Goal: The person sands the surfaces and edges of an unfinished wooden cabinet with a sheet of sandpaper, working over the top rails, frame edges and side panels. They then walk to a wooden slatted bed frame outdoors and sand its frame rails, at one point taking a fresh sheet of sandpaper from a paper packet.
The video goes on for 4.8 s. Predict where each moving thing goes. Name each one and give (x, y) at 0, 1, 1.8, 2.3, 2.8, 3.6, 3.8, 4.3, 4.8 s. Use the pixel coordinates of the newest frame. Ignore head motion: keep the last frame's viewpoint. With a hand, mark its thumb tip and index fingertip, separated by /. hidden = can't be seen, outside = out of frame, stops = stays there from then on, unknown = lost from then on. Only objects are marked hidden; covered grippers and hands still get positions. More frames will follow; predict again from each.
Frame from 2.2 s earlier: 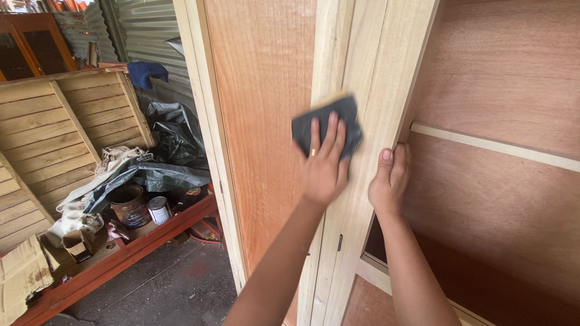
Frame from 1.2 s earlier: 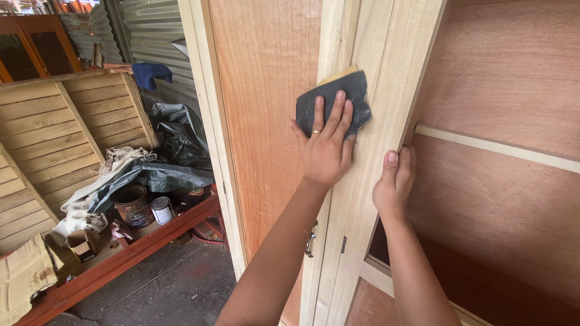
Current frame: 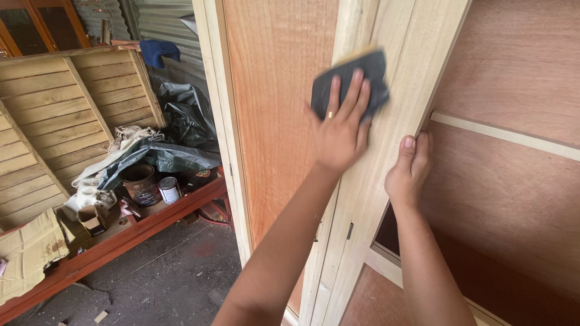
dark gray folded sandpaper sheet: (350, 85) (339, 151) (361, 7) (345, 81) outside outside (333, 42) (321, 71) (309, 109)
left hand: (368, 123)/(369, 81) (360, 163)/(355, 124) (379, 34)/outside (361, 92)/(367, 43) outside outside (347, 72)/(353, 26) (334, 100)/(331, 60) (320, 131)/(314, 99)
right hand: (409, 137)/(402, 139) (407, 138)/(402, 143) (399, 138)/(395, 140) (406, 66)/(422, 49) (402, 63)/(415, 55) (370, 103)/(396, 63) (366, 120)/(378, 79) (348, 126)/(386, 92) (340, 127)/(376, 91)

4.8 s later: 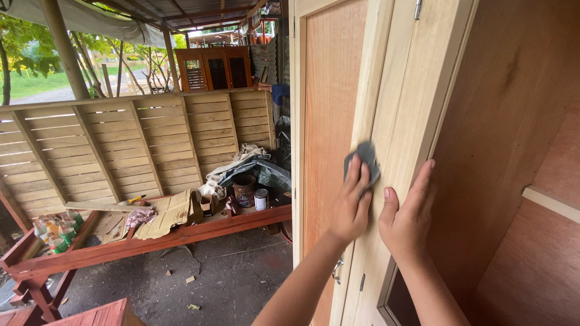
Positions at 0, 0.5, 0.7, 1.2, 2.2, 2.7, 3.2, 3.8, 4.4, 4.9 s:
dark gray folded sandpaper sheet: (362, 166) (375, 116) (350, 176) (224, 229) (174, 216) (182, 217) (181, 208) (164, 204) (139, 212) (156, 209)
left hand: (370, 188)/(369, 158) (383, 152)/(383, 118) (341, 193)/(346, 168) (205, 211)/(213, 207) (159, 209)/(160, 209) (166, 211)/(167, 212) (164, 204)/(164, 205) (140, 200)/(144, 204) (116, 204)/(119, 209) (140, 201)/(142, 205)
right hand: (389, 189)/(431, 162) (400, 189)/(441, 160) (378, 195)/(402, 171) (237, 212)/(252, 194) (184, 206)/(185, 210) (193, 210)/(194, 213) (191, 202)/(191, 204) (174, 198)/(175, 202) (153, 206)/(154, 208) (167, 203)/(167, 207)

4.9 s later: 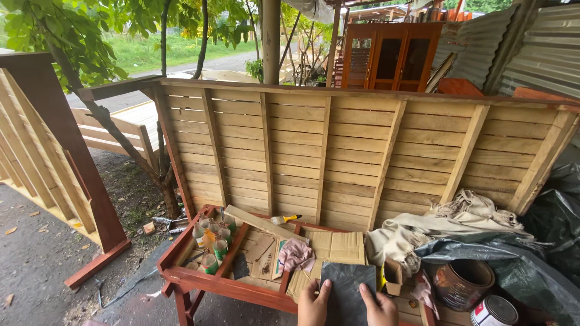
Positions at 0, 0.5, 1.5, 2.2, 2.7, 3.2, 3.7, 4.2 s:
dark gray folded sandpaper sheet: (347, 292) (370, 284) (368, 286) (379, 295) (392, 307) outside outside outside
left hand: (332, 274)/(331, 279) (354, 270)/(352, 272) (352, 274)/(346, 275) (359, 285)/(352, 282) (371, 298)/(365, 299) outside outside outside
right hand: (361, 281)/(357, 284) (382, 272)/(377, 273) (380, 271)/(374, 270) (396, 283)/(391, 284) (413, 299)/(406, 298) outside outside outside

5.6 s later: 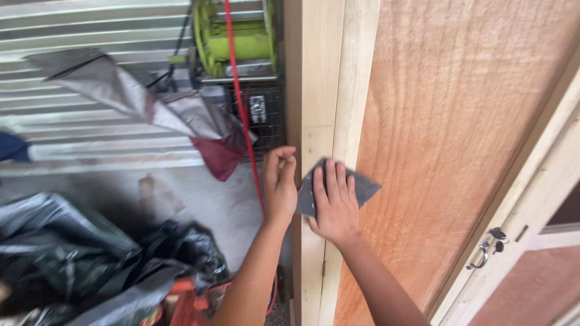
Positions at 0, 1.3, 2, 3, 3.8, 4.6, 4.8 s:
dark gray folded sandpaper sheet: (335, 188) (360, 230) (397, 170) (364, 246) (403, 161) (422, 107) (365, 272)
left hand: (292, 156)/(294, 150) (327, 160)/(337, 127) (334, 161)/(342, 129) (341, 161)/(352, 128) (341, 171)/(347, 131) (340, 168)/(347, 133) (337, 169)/(346, 137)
right hand: (308, 206)/(320, 163) (337, 223)/(361, 192) (363, 180)/(393, 142) (336, 241)/(358, 208) (369, 175)/(399, 136) (379, 150)/(404, 106) (344, 257)/(376, 237)

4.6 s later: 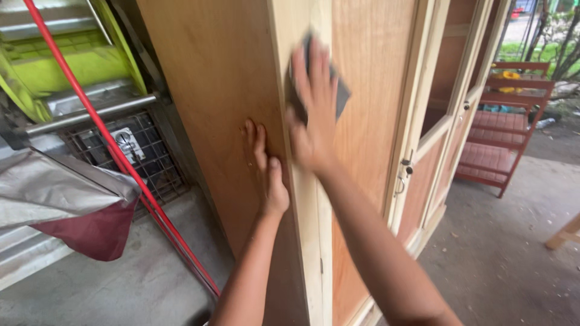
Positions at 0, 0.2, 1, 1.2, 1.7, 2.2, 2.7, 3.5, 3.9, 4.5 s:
dark gray folded sandpaper sheet: (317, 83) (325, 240) outside hidden hidden hidden hidden hidden hidden hidden
left hand: (272, 161)/(258, 127) (272, 162)/(260, 131) outside outside unknown
right hand: (295, 132)/(304, 86) (301, 239)/(319, 206) outside unknown

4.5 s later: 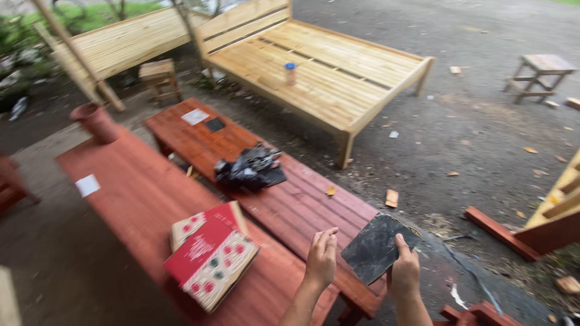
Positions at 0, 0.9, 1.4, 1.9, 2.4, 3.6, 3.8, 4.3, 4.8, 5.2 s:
dark gray folded sandpaper sheet: (379, 247) (113, 322) (58, 275) (24, 222) outside (10, 92) (14, 83) outside (21, 53) (50, 45)
left hand: (330, 236)/(336, 230) outside/(89, 308) (39, 269)/(46, 258) (10, 219)/(19, 216) outside (9, 90)/(16, 94) (11, 78)/(21, 84) outside (19, 56)/(26, 56) (23, 58)/(22, 57)
right hand: (399, 232)/(393, 227) (117, 291)/(112, 297) (50, 257)/(55, 253) (7, 215)/(22, 201) outside/(19, 145) (4, 76)/(9, 74) (15, 68)/(20, 68) outside (7, 49)/(14, 49) (48, 45)/(51, 46)

